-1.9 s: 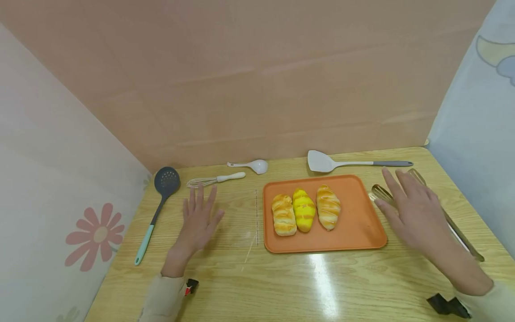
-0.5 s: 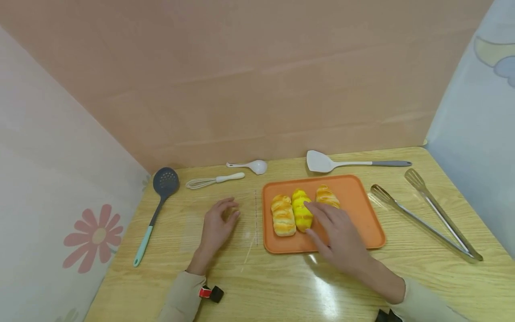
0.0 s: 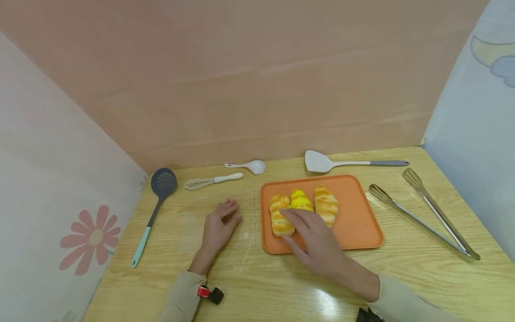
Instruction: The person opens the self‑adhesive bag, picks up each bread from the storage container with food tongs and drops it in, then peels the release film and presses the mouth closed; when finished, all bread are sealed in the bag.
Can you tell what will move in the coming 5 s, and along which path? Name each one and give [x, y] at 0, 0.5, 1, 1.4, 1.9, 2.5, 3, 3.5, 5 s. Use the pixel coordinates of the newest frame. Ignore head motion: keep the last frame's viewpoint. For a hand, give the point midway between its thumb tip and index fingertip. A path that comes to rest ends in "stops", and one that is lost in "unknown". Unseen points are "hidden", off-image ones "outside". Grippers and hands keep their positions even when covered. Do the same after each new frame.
left hand: [242, 211] [243, 214] [243, 216] [242, 215] [236, 211] [228, 208] stops
right hand: [286, 225] [260, 229] [249, 236] [246, 241] [245, 245] [246, 245] [248, 241] [252, 231] [387, 196]

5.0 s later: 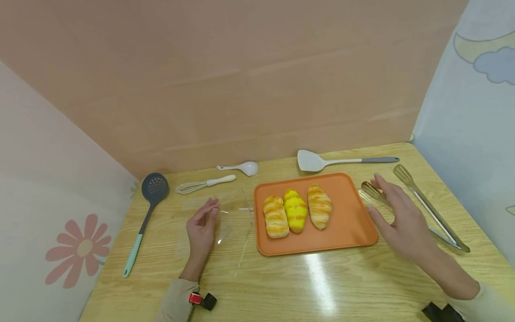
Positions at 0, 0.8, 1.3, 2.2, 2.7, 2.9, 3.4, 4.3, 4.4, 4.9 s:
metal food tongs: [424, 211] [422, 211] [422, 211] [411, 209] [379, 215] [368, 223] [359, 227] [366, 222] [365, 222] [367, 218]
right hand: [379, 193] [421, 197] [422, 209] [411, 209] [381, 217] [372, 225] [363, 234] [377, 230] [375, 229] [378, 225]

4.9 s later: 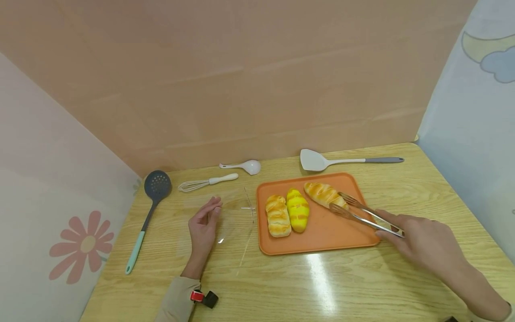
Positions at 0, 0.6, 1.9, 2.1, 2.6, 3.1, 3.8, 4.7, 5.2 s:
metal food tongs: [371, 218] [366, 208] [314, 212] [306, 214] [291, 215] [276, 215] [260, 220] [245, 227] [248, 229]
orange-striped tapered bread: [326, 197] [318, 187] [269, 205] [265, 206] [255, 210] [243, 213] [230, 218] [214, 224] [216, 225]
right hand: [382, 226] [380, 217] [325, 219] [321, 221] [307, 223] [291, 223] [274, 227] [258, 232] [261, 234]

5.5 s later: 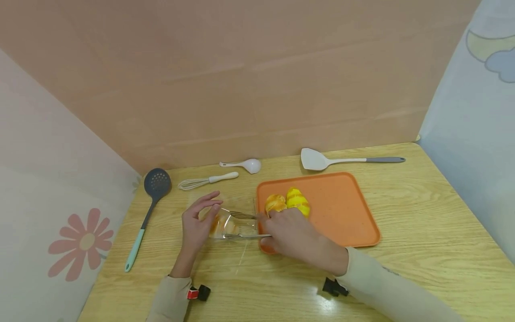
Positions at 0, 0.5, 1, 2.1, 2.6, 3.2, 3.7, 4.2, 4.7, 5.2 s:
metal food tongs: [253, 227] [250, 227] [244, 228] [239, 228] [239, 228] [246, 225] [260, 222] [276, 216] [298, 221] [312, 224]
orange-striped tapered bread: [217, 225] [215, 226] [208, 221] [206, 220] [202, 224] [213, 227] stops
left hand: [222, 206] [225, 209] [227, 209] [225, 206] [225, 206] [221, 203] [217, 202] stops
right hand: [267, 234] [266, 234] [262, 236] [254, 236] [252, 237] [258, 234] [270, 228] [291, 224] [315, 231] [327, 234]

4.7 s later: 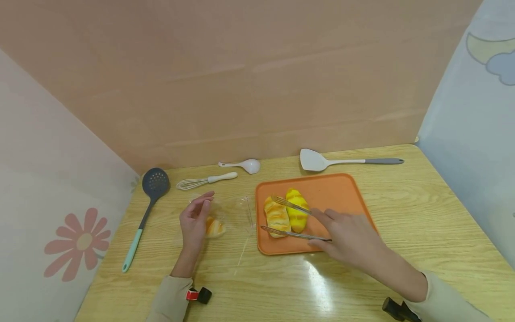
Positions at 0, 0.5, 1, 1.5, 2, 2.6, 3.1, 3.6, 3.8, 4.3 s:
metal food tongs: [297, 222] [311, 225] [327, 219] [347, 212] [349, 217] [362, 212] [355, 213] [360, 211] stops
bright yellow bread: [297, 209] [300, 207] [311, 199] [313, 197] [313, 197] [317, 192] [317, 192] [321, 188] [321, 187] [317, 186]
rectangular striped bread: [277, 216] [281, 212] [293, 203] stops
left hand: [212, 201] [212, 201] [213, 201] [213, 201] [213, 201] [213, 201] [218, 204] [222, 205] stops
right hand: [314, 232] [326, 235] [341, 226] [361, 224] [363, 226] [376, 223] [368, 222] [372, 219] stops

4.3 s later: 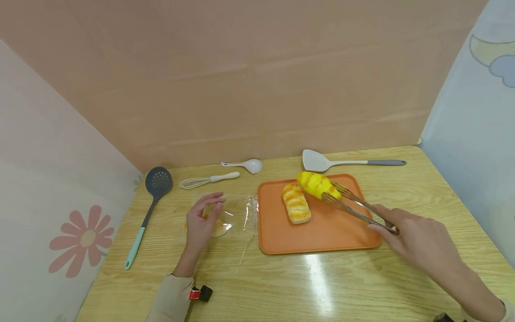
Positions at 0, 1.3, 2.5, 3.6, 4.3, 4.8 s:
metal food tongs: [363, 210] [323, 226] [281, 228] [262, 222] [263, 228] [260, 221]
bright yellow bread: [319, 186] [278, 210] [243, 218] [229, 214] [230, 216] [225, 213]
right hand: [377, 220] [335, 237] [293, 236] [276, 232] stops

